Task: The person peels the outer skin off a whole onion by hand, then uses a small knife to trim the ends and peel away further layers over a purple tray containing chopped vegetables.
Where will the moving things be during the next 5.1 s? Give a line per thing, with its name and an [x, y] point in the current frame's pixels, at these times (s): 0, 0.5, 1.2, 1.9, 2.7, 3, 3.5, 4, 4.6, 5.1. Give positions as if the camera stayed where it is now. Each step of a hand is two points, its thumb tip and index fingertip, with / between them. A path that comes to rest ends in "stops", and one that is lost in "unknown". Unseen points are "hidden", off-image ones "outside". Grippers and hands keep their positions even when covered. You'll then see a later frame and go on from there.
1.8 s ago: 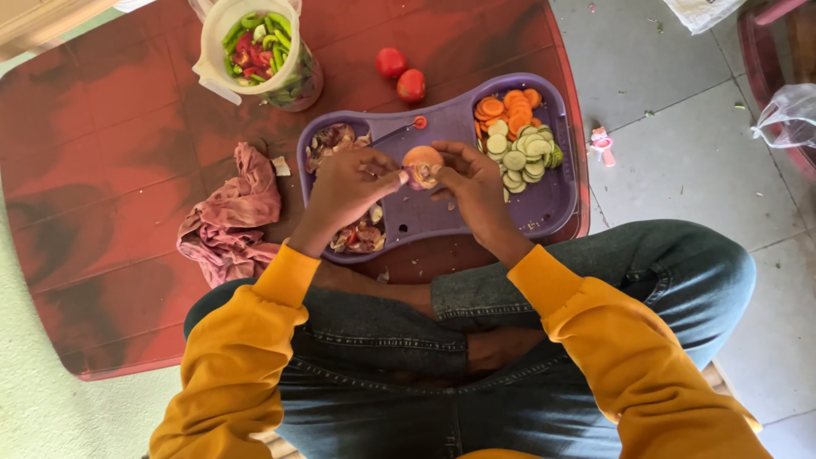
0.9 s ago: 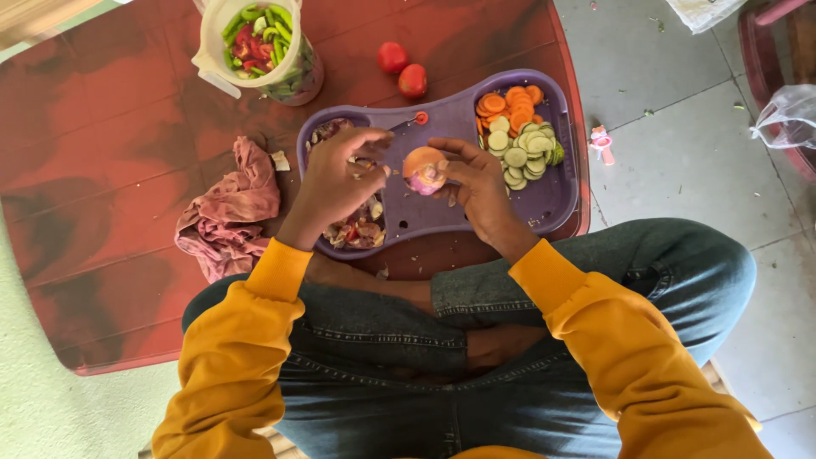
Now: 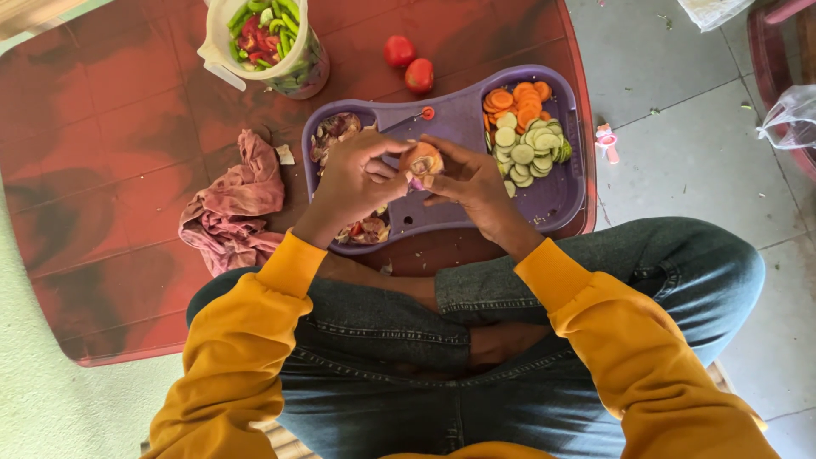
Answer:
left hand: [410, 177]/[411, 146] [396, 162]/[401, 148] [406, 163]/[408, 152] [393, 152]/[388, 151] [406, 187]/[414, 162] [399, 186]/[405, 166] [411, 175]/[408, 171] [403, 176]/[399, 178] [357, 174]/[357, 159] [405, 177]/[404, 180]
right hand: [425, 180]/[424, 139] [429, 173]/[432, 134] [428, 177]/[438, 132] [428, 176]/[433, 133] [420, 192]/[426, 144] [417, 197]/[422, 151] [427, 183]/[439, 138] [426, 185]/[436, 142] [434, 185]/[422, 141] [444, 163]/[431, 141]

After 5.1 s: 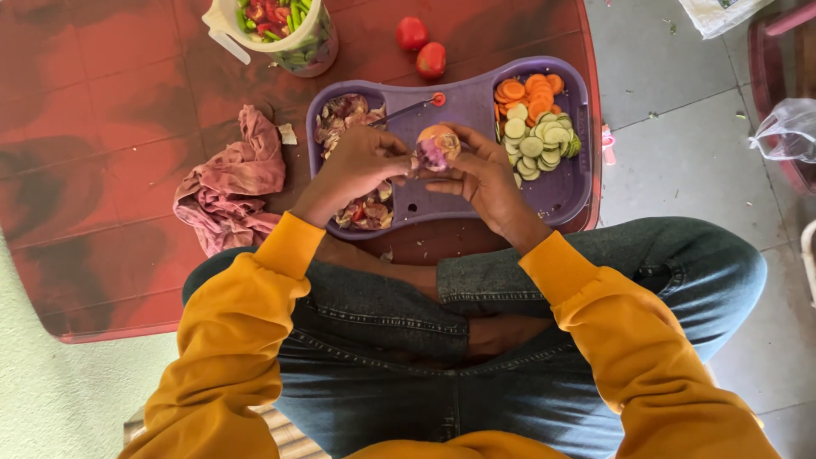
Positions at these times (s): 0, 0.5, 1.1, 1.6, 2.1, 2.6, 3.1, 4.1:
red onion: [436, 148] [440, 152] [432, 156] [429, 159] [433, 162] [434, 157] [440, 171] [434, 158]
left hand: [413, 161]/[412, 165] [373, 150]/[372, 128] [418, 167]/[415, 144] [418, 174]/[423, 139] [396, 146]/[395, 140] [396, 148]/[398, 131] [365, 140]/[362, 127] [416, 158]/[422, 142]
right hand: [455, 150]/[441, 127] [463, 146]/[436, 130] [440, 172]/[432, 132] [439, 175]/[429, 136] [455, 170]/[431, 136] [459, 164]/[430, 129] [432, 187]/[431, 133] [428, 188]/[442, 132]

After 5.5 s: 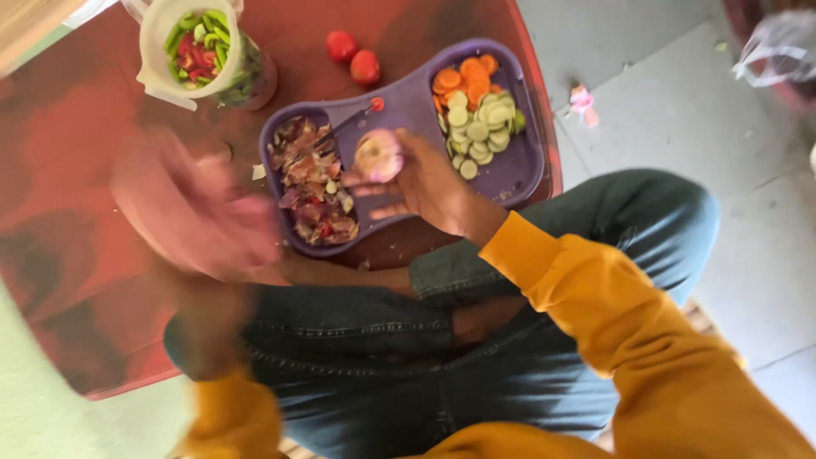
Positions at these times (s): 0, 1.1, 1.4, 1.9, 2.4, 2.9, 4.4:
red onion: [379, 156] [384, 249] [388, 256] [394, 267] [396, 198] [319, 153] hidden
pink cloth rag: [194, 207] [337, 201] [325, 197] [303, 199] [179, 224] [188, 226] [188, 226]
small knife with thin dark blade: [344, 124] [344, 124] [344, 124] [344, 124] [344, 124] [344, 124] [425, 129]
left hand: [260, 235]/[231, 210] [306, 212]/[320, 195] [343, 204]/[355, 198] [308, 199]/[295, 192] [129, 214]/[89, 208] [338, 162]/[330, 141] [334, 214]/[333, 179]
right hand: [400, 130]/[358, 157] [397, 202]/[366, 206] [384, 213]/[359, 210] [382, 203]/[350, 238] [399, 160]/[381, 180] [367, 179]/[358, 163] [455, 154]/[463, 156]

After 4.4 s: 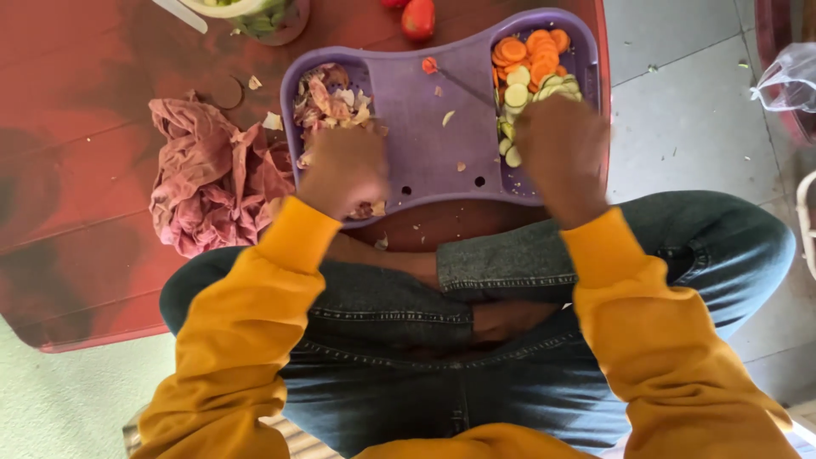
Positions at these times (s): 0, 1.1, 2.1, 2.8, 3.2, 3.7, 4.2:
red onion: hidden [420, 115] [417, 128] [418, 124] [420, 117] [413, 119] [417, 137]
small knife with thin dark blade: [474, 93] [447, 121] [430, 122] [430, 120] [433, 133] [429, 138] [441, 95]
left hand: [375, 183]/[375, 142] [427, 141]/[419, 89] [418, 148]/[413, 109] [405, 143]/[415, 108] [405, 137]/[416, 107] [415, 141]/[413, 96] [420, 157]/[437, 113]
right hand: [519, 129]/[526, 132] [461, 139]/[466, 144] [443, 169]/[445, 161] [446, 168]/[452, 173] [448, 172]/[457, 182] [453, 173]/[465, 180] [448, 154]/[455, 133]

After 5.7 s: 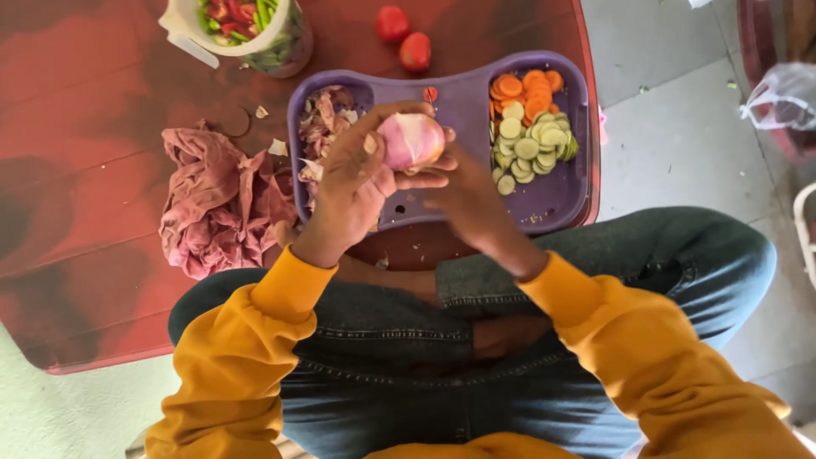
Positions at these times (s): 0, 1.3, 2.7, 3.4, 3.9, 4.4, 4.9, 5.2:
red onion: [411, 140] [420, 157] [433, 160] [438, 146] [427, 150] [431, 136] [425, 140] [439, 142]
left hand: [372, 132]/[422, 111] [410, 163]/[419, 133] [331, 109]/[321, 114] [420, 160]/[422, 128] [418, 162]/[412, 131] [412, 145]/[412, 136] [372, 126]/[373, 128] [347, 145]/[335, 123]
right hand: [427, 177]/[421, 155] [426, 172]/[443, 152] [430, 189]/[446, 136] [436, 172]/[453, 127] [425, 183]/[444, 136] [441, 149]/[441, 115] [424, 168]/[430, 116] [431, 169]/[443, 114]

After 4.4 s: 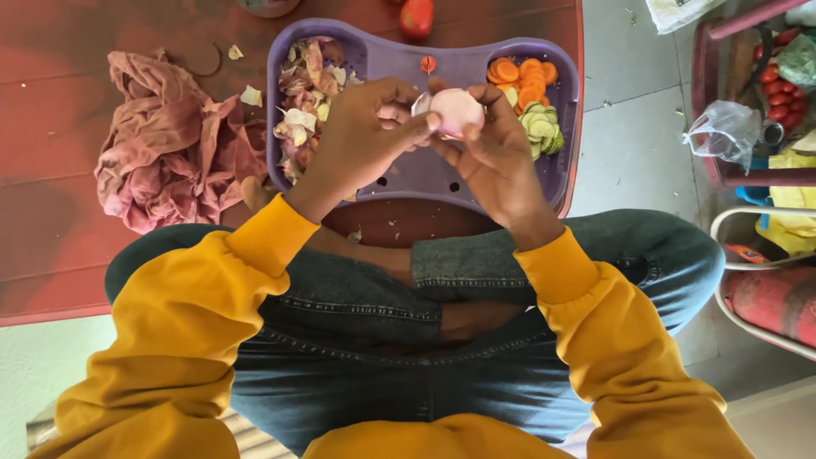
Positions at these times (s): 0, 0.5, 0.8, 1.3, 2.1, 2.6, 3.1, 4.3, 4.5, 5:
red onion: [454, 113] [445, 116] [459, 122] [440, 129] [441, 123] [444, 118] [461, 110] [459, 112] [450, 118] [450, 118]
left hand: [433, 119]/[432, 110] [390, 91]/[389, 94] [355, 108]/[346, 81] [427, 139]/[435, 108] [426, 121]/[435, 91] [422, 118]/[435, 93] [429, 117]/[438, 89] [406, 100]/[384, 92] [436, 121]/[421, 128] [419, 116]/[406, 117]
right hand: [467, 128]/[468, 94] [439, 145]/[453, 93] [445, 148]/[468, 93] [440, 148]/[440, 116] [443, 138]/[449, 111] [447, 135]/[448, 110] [452, 126]/[470, 95] [452, 135]/[471, 92] [429, 148]/[464, 101] [450, 139]/[456, 97]

